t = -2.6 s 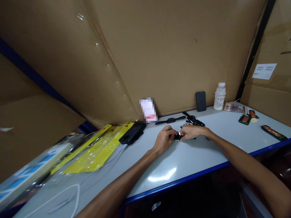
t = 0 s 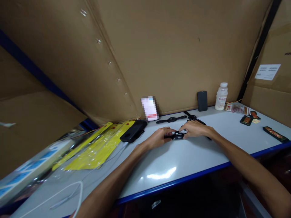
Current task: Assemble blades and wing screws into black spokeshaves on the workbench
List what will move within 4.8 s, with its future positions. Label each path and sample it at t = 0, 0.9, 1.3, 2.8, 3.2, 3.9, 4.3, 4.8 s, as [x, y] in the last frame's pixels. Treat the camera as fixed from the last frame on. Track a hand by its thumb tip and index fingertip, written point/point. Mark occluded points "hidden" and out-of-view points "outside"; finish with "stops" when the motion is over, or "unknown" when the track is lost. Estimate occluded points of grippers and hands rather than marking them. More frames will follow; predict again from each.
left hand: [170, 139]/[178, 134] [173, 132]/[177, 130] [173, 133]/[179, 132] [173, 135]/[178, 134] [168, 133]/[174, 132] [168, 136]/[173, 136] [170, 140]/[174, 136] [170, 140]/[177, 134]

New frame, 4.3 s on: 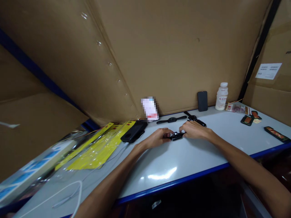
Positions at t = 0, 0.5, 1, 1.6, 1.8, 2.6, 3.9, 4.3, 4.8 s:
right hand: [186, 135]/[180, 133] [186, 134]/[180, 134] [181, 133]/[176, 134] [179, 132]/[175, 133] [180, 133]/[174, 137] [178, 134]/[175, 135] [179, 133]/[175, 134] [177, 134]/[175, 133] [182, 132]/[174, 134]

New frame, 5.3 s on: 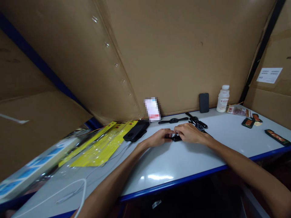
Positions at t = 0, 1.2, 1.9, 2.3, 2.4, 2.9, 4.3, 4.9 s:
right hand: [182, 133]/[175, 135] [180, 134]/[173, 137] [179, 133]/[173, 137] [180, 134]/[173, 136] [180, 134]/[173, 137] [180, 134]/[172, 137] [188, 136]/[183, 136] [188, 135]/[182, 135]

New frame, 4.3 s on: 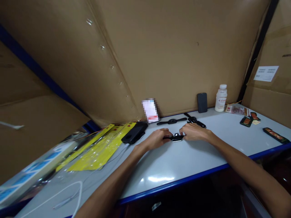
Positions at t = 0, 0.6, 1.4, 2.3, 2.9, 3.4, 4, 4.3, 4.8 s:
left hand: [169, 139]/[173, 139] [168, 139]/[171, 140] [168, 139]/[172, 139] [172, 137]/[175, 135] [171, 135]/[176, 138] [168, 130]/[173, 128] [170, 135]/[176, 132] [171, 135]/[175, 130] [172, 135]/[175, 129]
right hand: [187, 136]/[182, 136] [187, 136]/[181, 136] [186, 137]/[179, 136] [185, 136]/[178, 138] [184, 136]/[178, 138] [184, 136]/[181, 135] [200, 123]/[204, 124] [201, 133]/[205, 131] [203, 133]/[206, 131]

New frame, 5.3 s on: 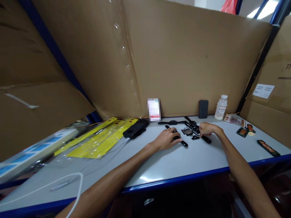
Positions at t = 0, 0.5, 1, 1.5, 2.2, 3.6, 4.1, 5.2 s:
black spokeshave: [176, 136] [150, 143] [148, 140] stops
black spokeshave: [197, 131] [192, 128] [175, 140] [175, 140] [177, 141] [179, 146] [186, 151] [206, 133]
square steel blade: [188, 131] [188, 131] [187, 131] [185, 130] [179, 136] [179, 144] [190, 149] [190, 149]
left hand: [181, 140]/[180, 137] [160, 134]/[160, 136] [161, 131]/[163, 131] [161, 138]/[169, 137] [172, 134]/[175, 132] [176, 140]/[180, 140] [175, 127]/[178, 124] [178, 135]/[181, 132]
right hand: [201, 137]/[203, 135] [197, 134]/[197, 134] [185, 133]/[187, 135] [185, 133]/[188, 129] [178, 132]/[176, 131] [187, 150]/[184, 149] [197, 161]/[193, 157] [207, 140]/[208, 144]

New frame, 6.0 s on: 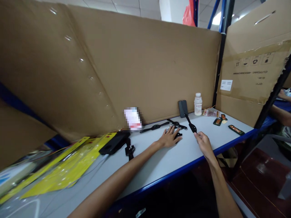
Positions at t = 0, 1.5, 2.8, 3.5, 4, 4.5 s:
black spokeshave: [193, 127] [179, 143] [166, 147] stops
square steel blade: [173, 148] [173, 148] [161, 142] [167, 145] stops
small black clamp plates: [178, 135] [137, 150] stops
left hand: [182, 138]/[180, 129] [160, 134]/[161, 133] [161, 141]/[162, 141] [165, 142]/[170, 143] [167, 142]/[167, 143] [167, 142]/[167, 144]
right hand: [195, 132]/[198, 139] [185, 147]/[188, 147] [176, 152]/[172, 148] [175, 151]/[174, 150] stops

